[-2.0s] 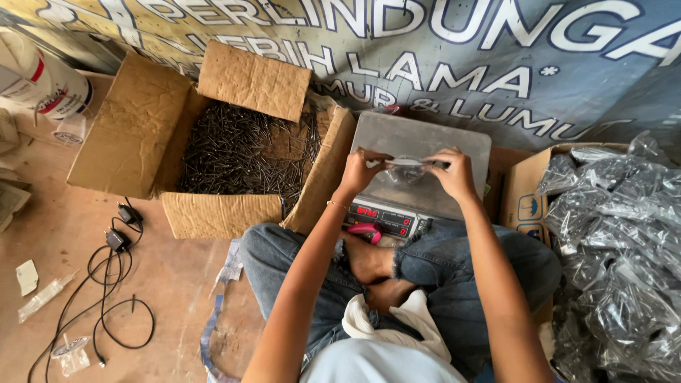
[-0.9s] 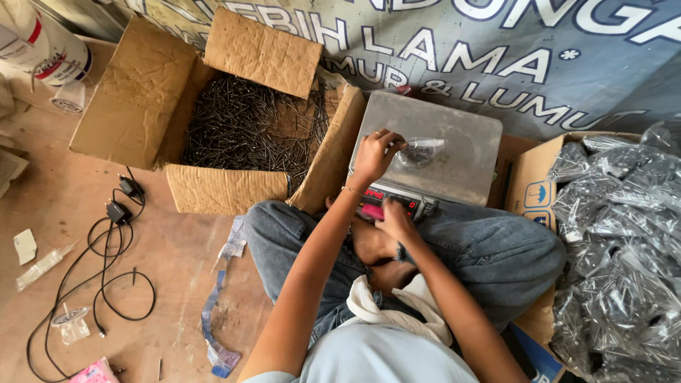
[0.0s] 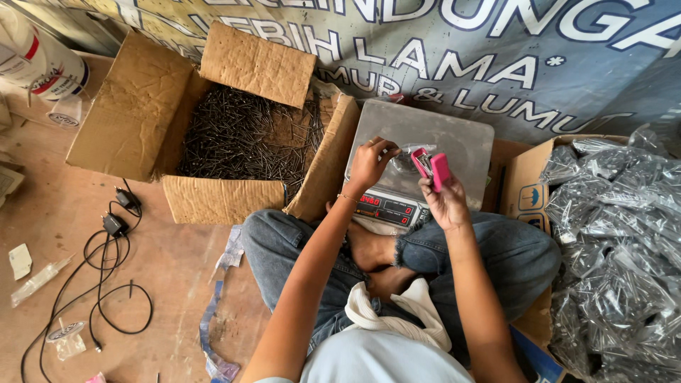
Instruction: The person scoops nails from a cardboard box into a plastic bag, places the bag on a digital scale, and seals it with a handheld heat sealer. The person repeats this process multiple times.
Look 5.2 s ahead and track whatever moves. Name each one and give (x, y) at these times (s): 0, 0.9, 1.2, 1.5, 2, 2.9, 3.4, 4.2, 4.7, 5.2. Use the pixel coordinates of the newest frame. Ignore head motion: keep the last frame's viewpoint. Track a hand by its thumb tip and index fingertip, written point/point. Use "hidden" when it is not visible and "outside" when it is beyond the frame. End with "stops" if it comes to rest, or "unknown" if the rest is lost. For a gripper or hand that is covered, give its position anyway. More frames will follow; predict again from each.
clear plastic bag of nails: (408, 160) (399, 160) (399, 159) (397, 157) (398, 155) (400, 156) (397, 156) (391, 157) (392, 155) (412, 155)
pink stapler: (432, 168) (424, 158) (422, 150) (413, 147) (408, 143) (412, 150) (403, 148) (402, 146) (404, 145) (454, 122)
left hand: (405, 154)/(402, 152) (405, 151)/(403, 150) (407, 150)/(405, 149) (405, 149)/(402, 148) (403, 150)/(402, 148) (404, 149)/(402, 147) (404, 150)/(402, 147) (405, 176)/(397, 138) (414, 164)/(407, 143) (411, 155)/(407, 138)
right hand: (436, 186)/(438, 168) (411, 179)/(428, 149) (414, 177)/(418, 143) (406, 169)/(406, 139) (402, 160)/(399, 136) (410, 150)/(405, 136) (400, 133)/(403, 131) (414, 131)/(417, 140) (417, 130)/(420, 143) (457, 113)/(465, 108)

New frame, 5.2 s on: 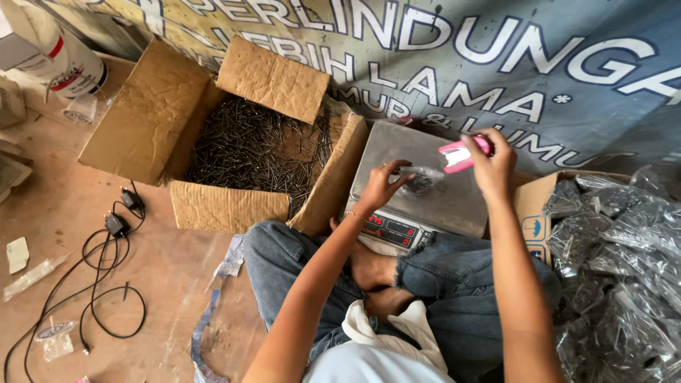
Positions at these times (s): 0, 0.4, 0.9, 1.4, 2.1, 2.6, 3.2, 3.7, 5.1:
pink stapler: (464, 153) (452, 188) (447, 187) (445, 191) (444, 195) (448, 190) (444, 195) (444, 193) (464, 177)
left hand: (419, 180)/(415, 163) (418, 173)/(420, 169) (410, 173)/(409, 170) (414, 185)/(414, 175) (412, 183)/(410, 177) (414, 172)/(408, 182) (415, 172)/(408, 165) (411, 184)/(409, 180) (434, 183)/(428, 179)
right hand: (466, 143)/(474, 139) (440, 185)/(441, 172) (433, 187)/(433, 169) (430, 186)/(429, 179) (430, 185)/(429, 183) (427, 194)/(431, 173) (425, 186)/(425, 181) (429, 183)/(429, 180) (455, 167)/(461, 160)

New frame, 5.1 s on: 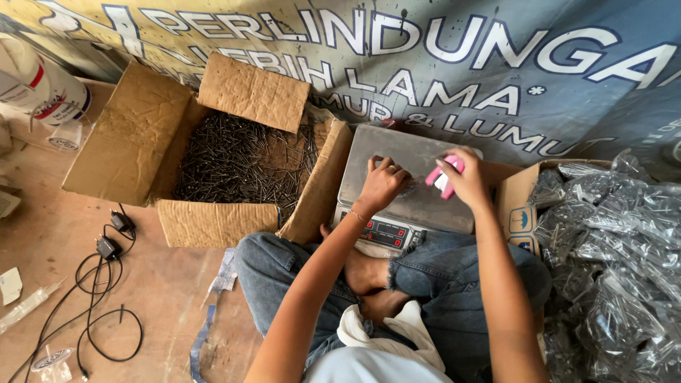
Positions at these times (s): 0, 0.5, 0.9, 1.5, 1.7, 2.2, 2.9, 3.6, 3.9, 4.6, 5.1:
clear plastic bag of nails: (408, 184) (413, 183) (410, 182) (408, 181) (406, 180) (401, 182) (399, 182) (389, 181) (387, 180) (382, 182) (380, 184)
pink stapler: (446, 174) (428, 172) (421, 175) (418, 173) (417, 175) (441, 173) (377, 252) (400, 171) (398, 172) (391, 168) (392, 169)
left hand: (416, 183)/(411, 180) (414, 180)/(410, 180) (413, 181)/(408, 178) (421, 196)/(413, 173) (420, 190)/(411, 177) (399, 193)/(396, 166) (393, 175)/(390, 172) (391, 175)/(389, 171) (389, 172)/(388, 170) (393, 189)/(381, 162) (401, 192)/(393, 170)
right hand: (436, 165)/(441, 158) (424, 167)/(423, 155) (419, 159)/(420, 154) (423, 151)/(428, 155) (423, 152)/(426, 162) (441, 154)/(455, 148) (363, 268)/(367, 240) (395, 170)/(411, 152) (398, 167)/(407, 154) (398, 151)/(400, 151) (400, 155)/(400, 159)

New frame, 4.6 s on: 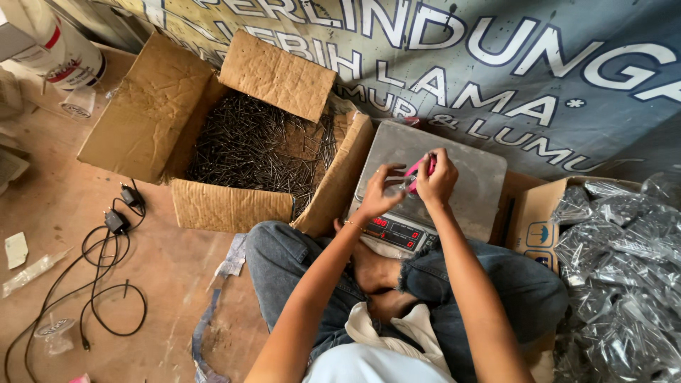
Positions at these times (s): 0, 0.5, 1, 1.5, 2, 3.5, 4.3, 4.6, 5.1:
clear plastic bag of nails: (408, 184) (403, 185) (404, 185) (411, 184) (418, 185) (420, 169) (421, 166) (426, 168) (459, 208)
pink stapler: (420, 171) (422, 172) (423, 175) (429, 179) (448, 170) (369, 243) stops
left hand: (418, 193)/(409, 163) (424, 196)/(418, 173) (426, 199)/(418, 167) (419, 186)/(421, 175) (416, 182)/(415, 179) (419, 160)/(411, 168) (425, 171)/(416, 169) (427, 178)/(414, 166) (451, 227)/(443, 219)
right hand: (428, 153)/(429, 154) (429, 158)/(429, 163) (430, 159)/(430, 160) (443, 167)/(442, 169) (469, 164)/(475, 162) (429, 175)/(448, 166) (431, 178)/(450, 161) (428, 181)/(450, 168) (452, 227)/(473, 207)

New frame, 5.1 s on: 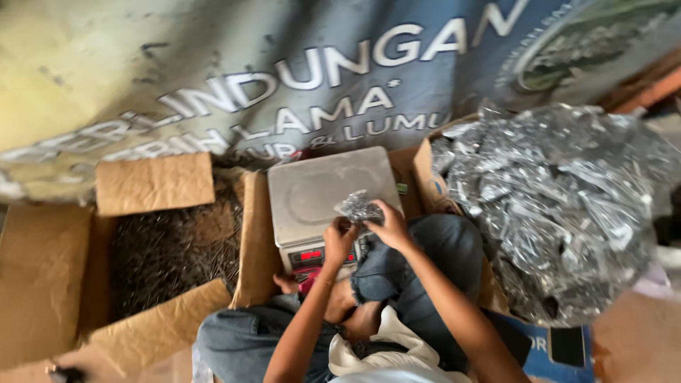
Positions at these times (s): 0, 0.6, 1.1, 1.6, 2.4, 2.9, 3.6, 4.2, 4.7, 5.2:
clear plastic bag of nails: (359, 207) (531, 205) (541, 197) (542, 199) (539, 205) (522, 207) hidden hidden hidden hidden
left hand: (361, 226)/(355, 223) (519, 226)/(512, 210) (520, 210)/(527, 190) (521, 222)/(526, 192) (527, 239)/(540, 202) (513, 237)/(519, 200) (330, 255)/(333, 242) (324, 263)/(318, 251) (329, 263)/(322, 252) (335, 269)/(335, 271)
right hand: (361, 226)/(368, 201) (531, 229)/(556, 218) (524, 229)/(543, 217) (523, 227)/(538, 220) (535, 239)/(550, 212) (524, 234)/(532, 215) (335, 266)/(335, 263) (313, 274)/(321, 280) (333, 259)/(330, 255) (337, 262)/(341, 264)

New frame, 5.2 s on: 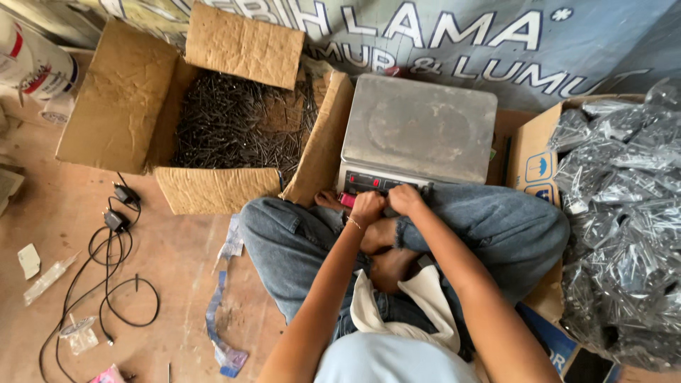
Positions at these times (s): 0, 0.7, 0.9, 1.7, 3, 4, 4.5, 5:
empty clear plastic bag: hidden hidden hidden hidden hidden (403, 185) (401, 169) (397, 155)
left hand: (387, 205)/(387, 207) (386, 205)/(386, 205) (386, 206)/(386, 203) (383, 197)/(383, 193) (402, 211)/(397, 217) (394, 175)/(396, 175) (389, 171)/(389, 165) (390, 178)/(372, 151)
right hand: (390, 201)/(392, 204) (383, 204)/(392, 218) (385, 196)/(394, 214) (385, 201)/(398, 212) (392, 191)/(395, 183) (393, 180)/(400, 171) (403, 175)/(415, 162) (408, 170)/(412, 168)

